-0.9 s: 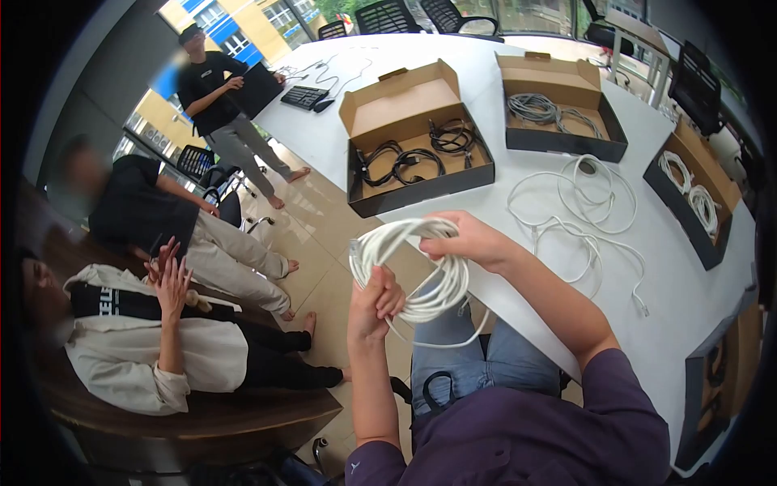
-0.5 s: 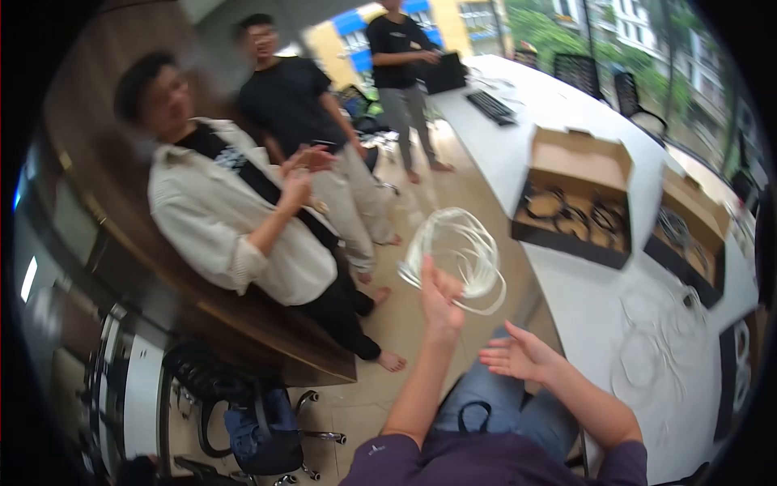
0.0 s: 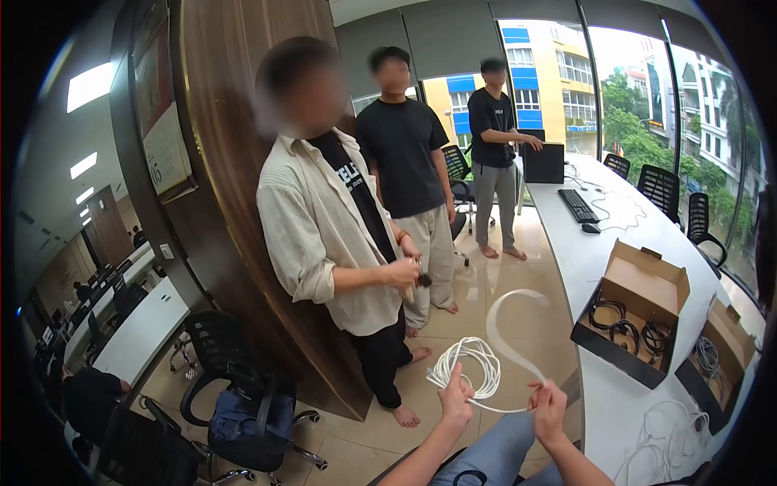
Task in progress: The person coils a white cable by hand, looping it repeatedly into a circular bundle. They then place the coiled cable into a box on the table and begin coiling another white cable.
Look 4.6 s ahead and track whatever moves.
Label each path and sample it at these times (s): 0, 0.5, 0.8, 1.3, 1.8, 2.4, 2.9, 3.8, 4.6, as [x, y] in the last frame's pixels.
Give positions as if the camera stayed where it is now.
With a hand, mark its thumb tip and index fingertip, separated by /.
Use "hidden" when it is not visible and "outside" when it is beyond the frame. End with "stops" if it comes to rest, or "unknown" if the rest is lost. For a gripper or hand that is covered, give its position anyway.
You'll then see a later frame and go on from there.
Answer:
coiled white cable: [466, 369] [470, 354] [501, 343] [524, 350] [540, 361] [522, 380] [523, 379] [515, 360] [502, 344]
left hand: [459, 365]/[455, 386] [443, 354]/[442, 378] [468, 342]/[468, 367] [493, 348]/[492, 371] [509, 355]/[506, 378] [489, 367]/[485, 389] [491, 367]/[486, 390] [501, 355]/[500, 364] [461, 351]/[470, 352]
right hand: [546, 386]/[530, 392] [552, 407]/[529, 420] [557, 424]/[531, 444] [587, 398]/[567, 412] [579, 409]/[561, 426] [546, 388]/[524, 389] [553, 367]/[537, 367] [664, 349]/[646, 380] [655, 362]/[640, 366]

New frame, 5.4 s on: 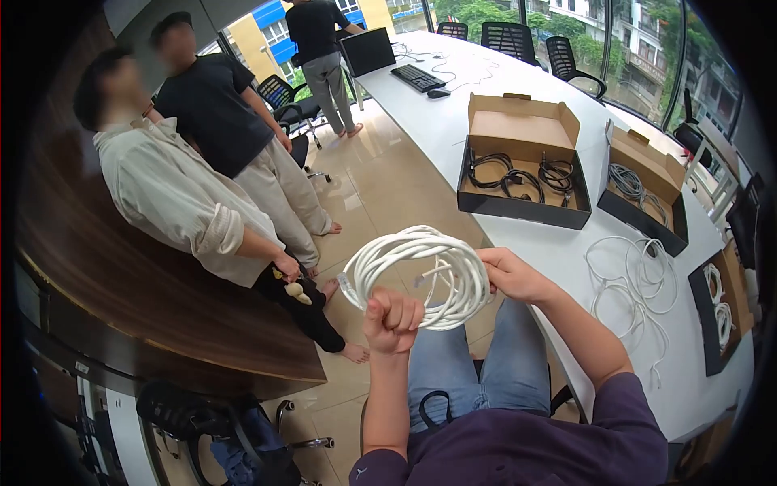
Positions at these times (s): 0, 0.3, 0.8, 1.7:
coiled white cable: [416, 277] [434, 284] [435, 297] [372, 268]
left hand: [365, 301]/[381, 321] [377, 304]/[391, 322] [362, 295]/[384, 319] [330, 283]/[354, 308]
right hand: [472, 265]/[464, 277] [457, 265]/[464, 254] [450, 273]/[438, 275] [450, 273]/[442, 282]

